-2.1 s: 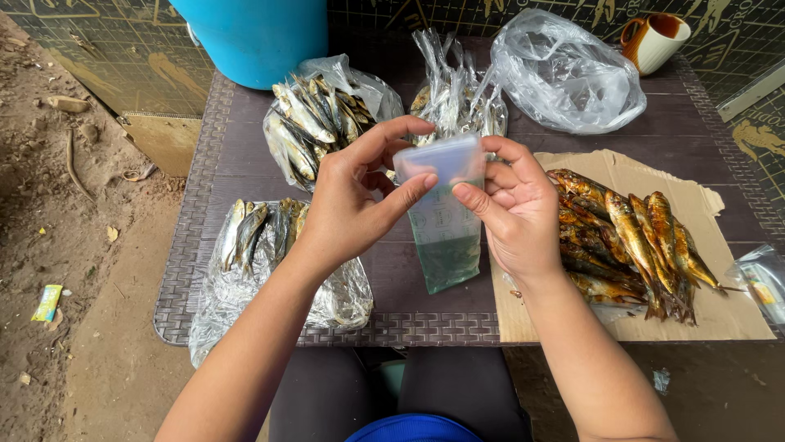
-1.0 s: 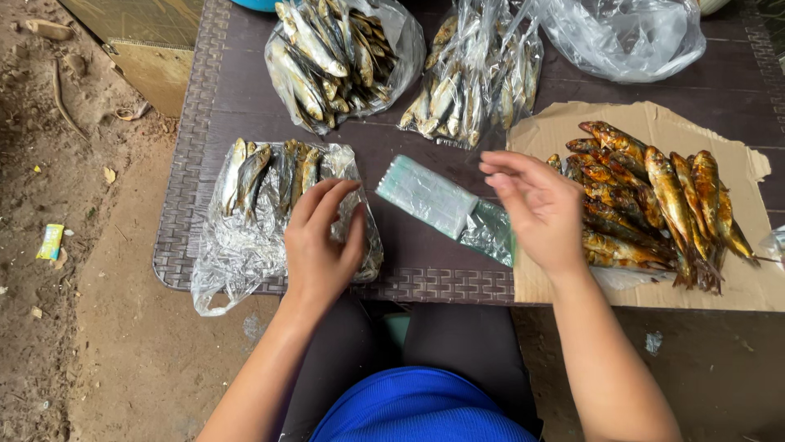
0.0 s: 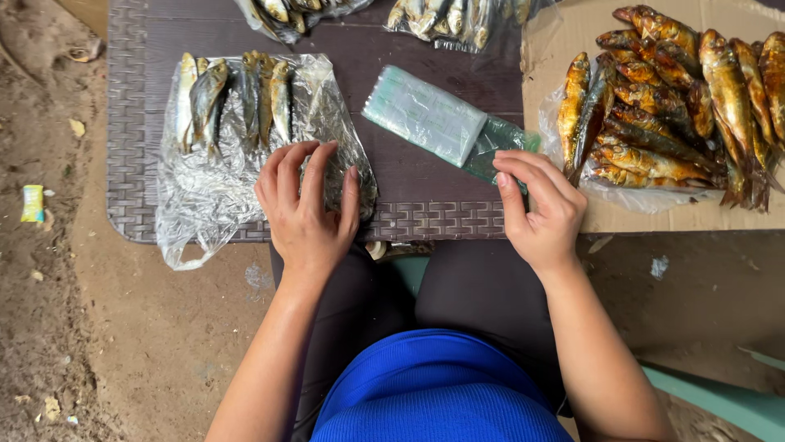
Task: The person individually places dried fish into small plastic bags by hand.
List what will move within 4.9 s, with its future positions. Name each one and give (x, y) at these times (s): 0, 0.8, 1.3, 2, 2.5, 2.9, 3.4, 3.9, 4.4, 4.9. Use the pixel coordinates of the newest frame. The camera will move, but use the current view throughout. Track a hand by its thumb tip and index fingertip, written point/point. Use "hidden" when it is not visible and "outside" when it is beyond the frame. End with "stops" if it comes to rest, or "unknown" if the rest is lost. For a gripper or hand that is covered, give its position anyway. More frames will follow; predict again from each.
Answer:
green plastic chair: (410, 273) (410, 273) (410, 273) (410, 273) (410, 273) (410, 273) (410, 273) (421, 293) (418, 334) (396, 318)
left hand: (349, 169)/(330, 144) (328, 163)/(308, 140) (310, 167)/(286, 143) (333, 158)/(315, 142) (335, 171)/(313, 155) (340, 195)/(327, 182) (415, 257)/(410, 254) (394, 261)/(386, 222) (412, 320)/(399, 273) (357, 269)/(335, 252)
right hand: (503, 170)/(501, 163) (414, 289)/(405, 282) (382, 228)/(368, 216) (457, 241)/(454, 234) (409, 241)/(405, 231) (387, 238)/(386, 224) (395, 274)/(396, 268) (410, 277)/(390, 262) (423, 319)/(411, 278) (382, 252)/(384, 246)

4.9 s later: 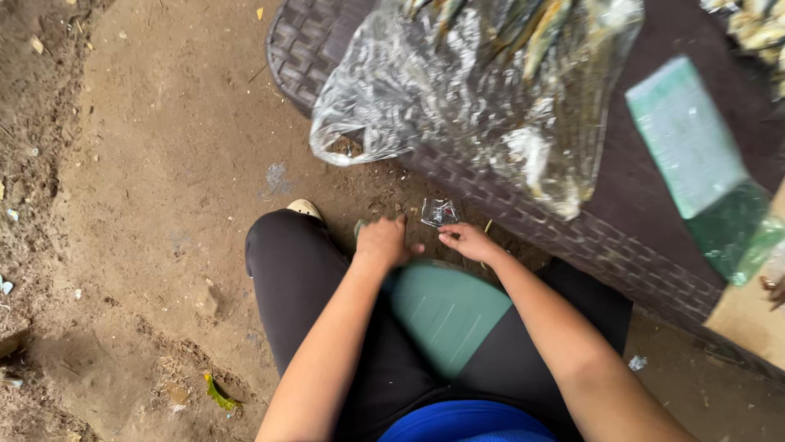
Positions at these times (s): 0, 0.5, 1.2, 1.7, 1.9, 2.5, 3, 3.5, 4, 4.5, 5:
small clear plastic bag: (438, 212) (438, 212) (438, 212) (438, 212) (438, 212) (438, 212) (438, 212) (438, 212) (464, 197) (463, 249) (520, 296)
green plastic chair: (442, 319) (451, 299) (425, 328) (393, 318) (390, 306) (398, 255) stops
left hand: (423, 249)/(403, 218) (439, 250)/(406, 242) (417, 310)/(390, 286) (394, 293)/(364, 278) (400, 282)/(369, 272) (385, 209)/(361, 193) (402, 195)/(386, 193) (408, 205)/(389, 200) (414, 202)/(394, 195) (426, 225)/(420, 204) (437, 270)/(421, 270)
right hand: (441, 239)/(441, 232) (436, 243)/(446, 261) (423, 265)/(437, 287) (402, 261)/(421, 282) (403, 253)/(420, 271) (411, 233)/(405, 216) (428, 238)/(434, 221) (444, 237)/(454, 229) (452, 209)/(450, 207) (489, 257)/(490, 234) (575, 294)/(565, 301)

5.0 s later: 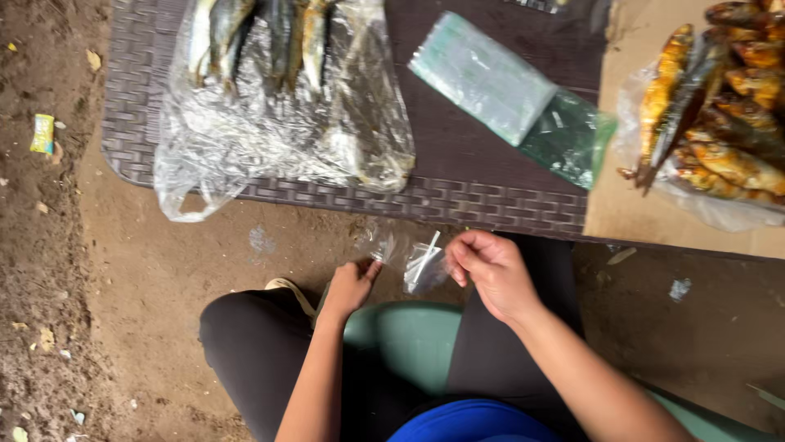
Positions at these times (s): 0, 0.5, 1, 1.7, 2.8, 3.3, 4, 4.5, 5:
small clear plastic bag: (426, 264) (284, 196) outside (436, 18) (325, 300) (242, 395) (200, 402) (22, 339) (137, 363)
green plastic chair: (405, 344) (385, 336) (395, 326) (433, 269) (370, 267) stops
left hand: (379, 261)/(372, 265) (375, 294)/(374, 290) (396, 255)/(393, 250) (435, 197)/(421, 180) (304, 250)/(315, 220) (194, 328)/(193, 293) (236, 319)/(237, 316) outside outside
right hand: (457, 251)/(451, 258) (338, 240)/(340, 231) (341, 91)/(348, 84) (474, 101)/(461, 97) (398, 277)/(393, 282) (333, 336)/(339, 324) outside/(173, 338) (287, 290)/(276, 286) (301, 274)/(323, 277)

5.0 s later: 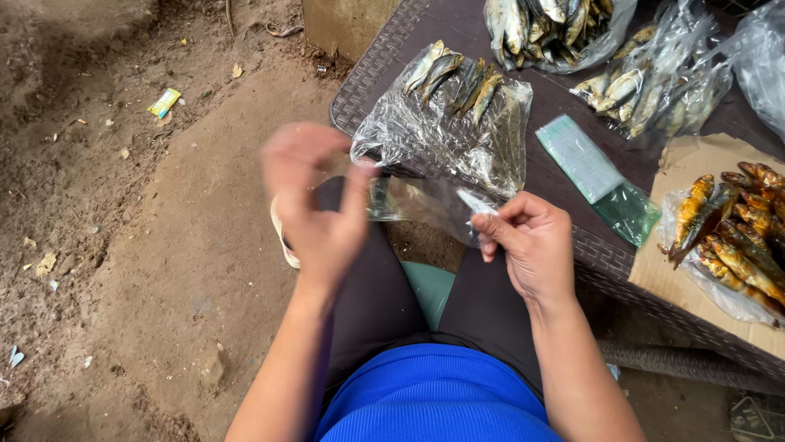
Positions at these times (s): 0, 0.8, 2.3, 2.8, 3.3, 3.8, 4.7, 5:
small clear plastic bag: (429, 203) (462, 201) (441, 149) (494, 163) (582, 186) (528, 176) (466, 165) (462, 169)
small brownish dried fish: hidden hidden (466, 111) (524, 77) (531, 69) (533, 71) (518, 86) (500, 97)
left hand: (367, 167)/(347, 153) (476, 209)/(462, 131) (444, 130)/(433, 95) (482, 165)/(477, 134) (494, 144)/(488, 99) (491, 138)/(487, 85) (481, 128)/(463, 92) (476, 123)/(474, 117)
right hand: (483, 215)/(495, 223) (489, 197)/(476, 195) (496, 122)/(475, 110) (530, 77)/(534, 72) (533, 70)/(542, 67) (533, 75)/(544, 71) (539, 72)/(537, 59) (516, 87)/(519, 71)

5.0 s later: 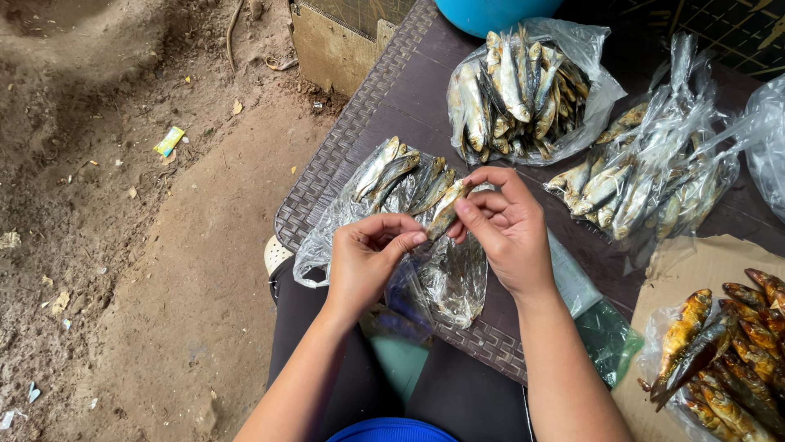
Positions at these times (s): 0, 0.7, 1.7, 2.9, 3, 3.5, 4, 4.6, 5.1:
small clear plastic bag: (405, 290) (374, 294) (391, 271) (397, 264) (397, 265) (402, 268) stops
small brownish dried fish: (444, 214) hidden (364, 299) (367, 304) stops
small silvery dried fish: (448, 203) (448, 203) (480, 189) (472, 194) (472, 194) (467, 197) (473, 195) (475, 191) (460, 205)
left hand: (421, 235)/(420, 225) (404, 261)/(399, 253) (412, 229)/(404, 220) (411, 219)/(412, 214) (409, 216)/(413, 211) (419, 227)/(413, 214) (424, 226)/(422, 205) (422, 224)/(422, 221) (421, 222)/(420, 220)
right hand: (461, 204)/(466, 182) (457, 224)/(448, 210) (502, 184)/(504, 171) (510, 187)/(515, 170) (514, 186)/(519, 169) (505, 187)/(508, 170) (510, 184)/(511, 169) (512, 183)/(513, 168) (491, 191)/(491, 174)

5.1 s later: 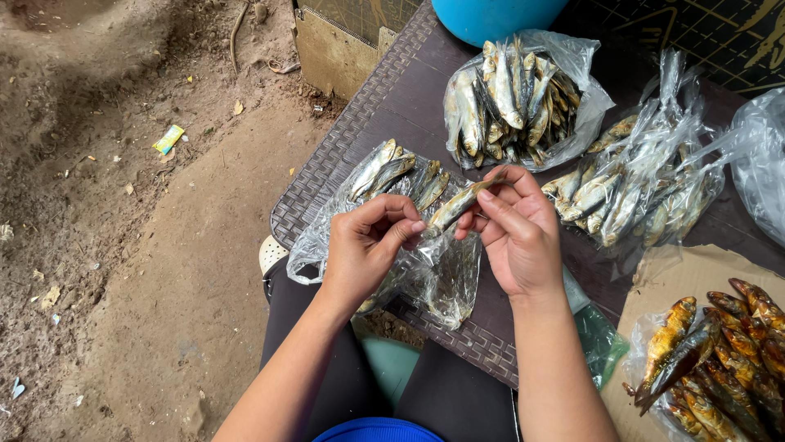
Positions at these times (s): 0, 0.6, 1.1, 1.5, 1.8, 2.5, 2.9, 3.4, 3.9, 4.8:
small clear plastic bag: (402, 270) (399, 268) (402, 270) (404, 271) (411, 267) (405, 260) (423, 249) (407, 231) (399, 212) (404, 274)
small brownish dried fish: (368, 303) (370, 304) (372, 303) hidden hidden hidden hidden (356, 275) (351, 253) hidden
small silvery dried fish: (457, 206) (467, 206) (474, 206) (464, 214) (425, 246) hidden hidden (371, 284) (365, 261) hidden
left hand: (419, 221)/(418, 220) (415, 223)/(416, 222) (415, 231)/(412, 230) (419, 231)/(417, 231) (421, 229)/(420, 227) (417, 283)/(407, 222) (406, 271)/(406, 269) (398, 230)/(395, 223) (393, 185)/(393, 182) (411, 257)/(413, 236)
right hand: (488, 193)/(489, 177) (498, 196)/(510, 169) (517, 194)/(530, 169) (498, 204)/(510, 179) (457, 225)/(460, 212) (437, 241)/(440, 237) (461, 227)/(467, 224) (456, 212)/(460, 214) (454, 202)/(456, 203) (430, 240)/(430, 237)

